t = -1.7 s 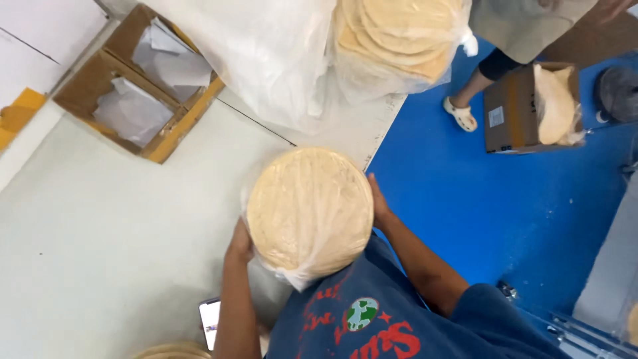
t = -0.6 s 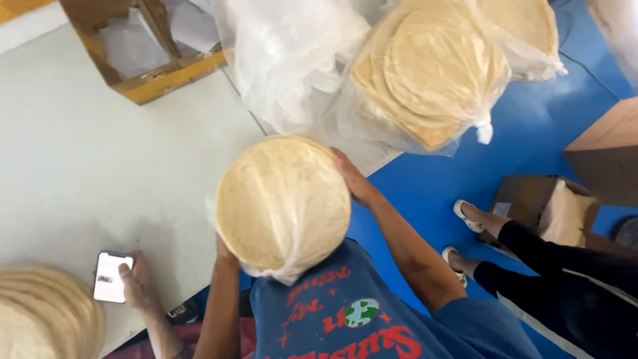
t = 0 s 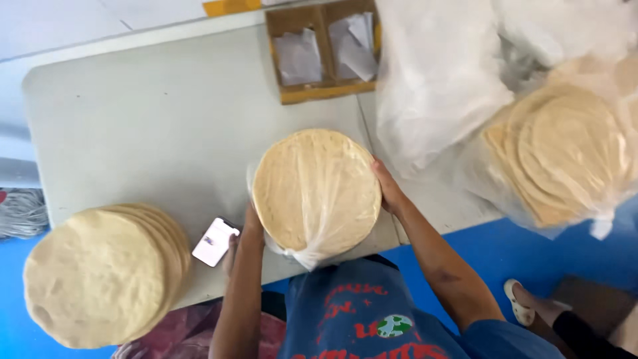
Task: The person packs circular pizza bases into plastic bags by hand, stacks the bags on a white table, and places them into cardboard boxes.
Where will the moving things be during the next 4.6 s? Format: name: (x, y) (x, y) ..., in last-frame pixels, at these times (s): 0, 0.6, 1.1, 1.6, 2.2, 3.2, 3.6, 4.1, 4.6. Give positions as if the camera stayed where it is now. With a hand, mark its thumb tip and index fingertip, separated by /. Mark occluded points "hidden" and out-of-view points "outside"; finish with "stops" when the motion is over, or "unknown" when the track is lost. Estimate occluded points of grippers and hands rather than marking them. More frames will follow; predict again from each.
knotted plastic bag of pizza bases: (317, 195) (191, 77) (181, 72) stops
unbagged stack of pizza bases: (105, 275) (105, 275) (105, 275) (105, 275) (105, 275) (121, 194) (114, 164) stops
round pizza base: (95, 278) (95, 278) (95, 278) (95, 278) (95, 278) (137, 191) (128, 170) (270, 159) (291, 163)
translucent paper sheet: hidden hidden hidden hidden (331, 44) (268, 119) (248, 142) (341, 86) (304, 156)
left hand: (260, 183)/(268, 175) (136, 118)/(142, 112) (242, 193)/(231, 187) (243, 216)/(239, 217) (241, 239)/(231, 221) (62, 209)/(85, 210) (64, 180)/(53, 185) (279, 210)/(276, 190) (123, 183)/(90, 173)
right hand: (374, 158)/(358, 151) (245, 64)/(260, 54) (266, 206)/(266, 200) (309, 104)/(312, 95) (322, 66)/(327, 64) (197, 165)/(194, 168) (269, 140)/(264, 139) (336, 95)/(335, 97) (294, 167)/(302, 149)

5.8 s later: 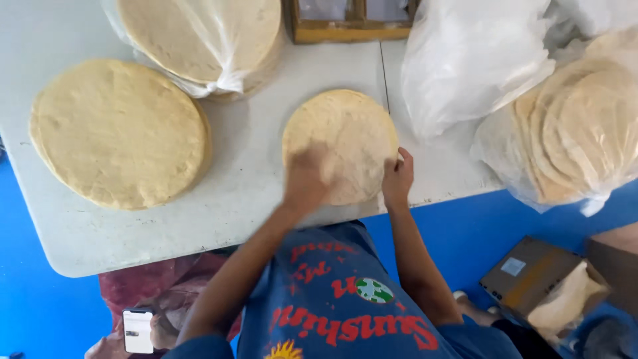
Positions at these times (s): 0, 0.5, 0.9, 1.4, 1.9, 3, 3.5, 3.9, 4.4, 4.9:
round pizza base: (118, 134) (118, 134) (118, 134) (122, 132) (137, 138) (340, 149) (355, 144) stops
round pizza base: hidden hidden hidden hidden hidden (128, 150) (128, 150) (128, 150) (128, 150) (148, 111)
translucent paper sheet: hidden hidden hidden (390, 88) (340, 163) hidden hidden hidden hidden hidden
translucent paper sheet: hidden hidden hidden hidden hidden hidden hidden hidden (390, 25) (365, 126)
left hand: (340, 179)/(325, 148) (295, 140)/(276, 114) (114, 138)/(75, 129) (55, 141)/(28, 149) (95, 162)/(57, 162) (306, 134)/(277, 109) (314, 154)/(287, 132) (274, 174)/(255, 158) (115, 152)/(61, 149) (94, 120)/(67, 109)
right hand: (384, 156)/(394, 145) (386, 19)/(387, 8) outside (377, 110)/(379, 104) (344, 158)/(362, 137) (392, 163)/(412, 155) (382, 53)/(382, 40) outside (394, 22)/(391, 23) (347, 147)/(359, 120)

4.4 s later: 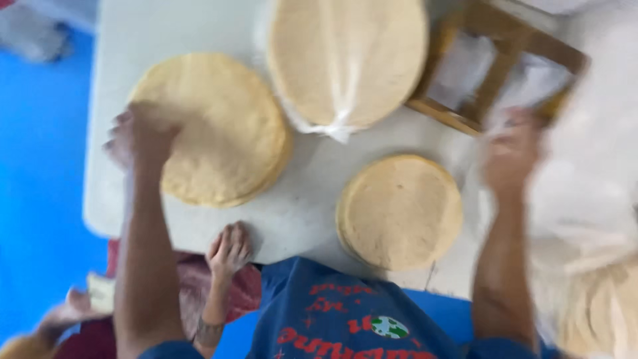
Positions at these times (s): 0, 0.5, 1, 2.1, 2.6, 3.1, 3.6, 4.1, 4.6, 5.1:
round pizza base: (205, 128) (235, 127) (411, 235) (401, 196) (401, 196) (401, 196) hidden hidden hidden hidden
round pizza base: hidden hidden (191, 98) (191, 98) (207, 103) (332, 158) (422, 193) (442, 208) stops
round pizza base: hidden hidden hidden hidden hidden (251, 100) (251, 100) (251, 100) (251, 100) (293, 141)
translucent paper sheet: (501, 135) (422, 206) hidden hidden hidden hidden hidden hidden hidden hidden
translucent paper sheet: hidden hidden hidden hidden (483, 187) (446, 220) hidden hidden hidden hidden
translucent paper sheet: hidden hidden hidden hidden hidden hidden hidden hidden (607, 85) (467, 206)
left hand: (175, 124)/(124, 100) (188, 119)/(166, 95) (418, 338)/(434, 299) (234, 102)/(196, 78) (186, 92)/(148, 89) (338, 235)/(325, 218) (403, 175)/(394, 143) (308, 98)/(290, 74) (210, 79)/(156, 66) (271, 133)/(248, 114)
right hand: (507, 135)/(504, 134) (395, 217)/(419, 198) (471, 272)/(473, 258) (518, 77)/(515, 75) (463, 200)/(468, 193) (416, 227)/(440, 204) (462, 225)/(490, 225) (548, 85)/(553, 77) (594, 102)/(597, 101) (426, 212)/(443, 200)

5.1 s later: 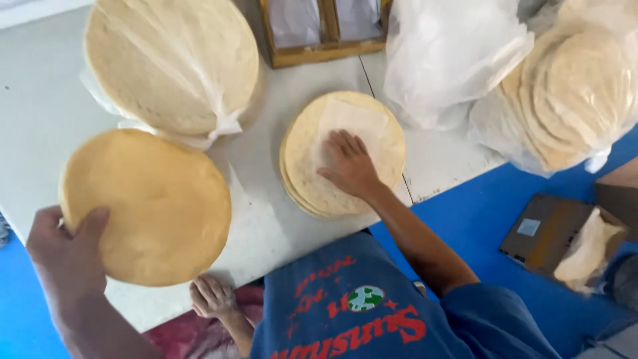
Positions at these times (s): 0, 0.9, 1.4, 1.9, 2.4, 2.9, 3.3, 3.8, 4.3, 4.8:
round pizza base: (147, 206) (327, 160) (331, 159) (331, 159) (331, 159) (331, 159) hidden hidden hidden hidden
round pizza base: hidden (130, 199) (130, 199) (130, 199) (146, 197) (217, 162) (331, 157) (343, 142) stops
translucent paper sheet: hidden hidden hidden outside (333, 141) (328, 161) hidden hidden hidden hidden
left hand: (102, 217)/(79, 218) (277, 152)/(270, 140) (210, 156)/(186, 144) (113, 205)/(54, 217) (108, 217)/(87, 226) (274, 232)/(257, 216) (301, 160)/(269, 136) (259, 108)/(234, 83) (233, 136)/(231, 134) (113, 181)/(60, 203)
right hand: (326, 166)/(331, 146) (381, 139)/(385, 127) (343, 10)/(343, 5) (363, 1)/outside (312, 167)/(318, 139) (335, 191)/(338, 142) (384, 154)/(401, 136) (352, 17)/(351, 7) outside outside

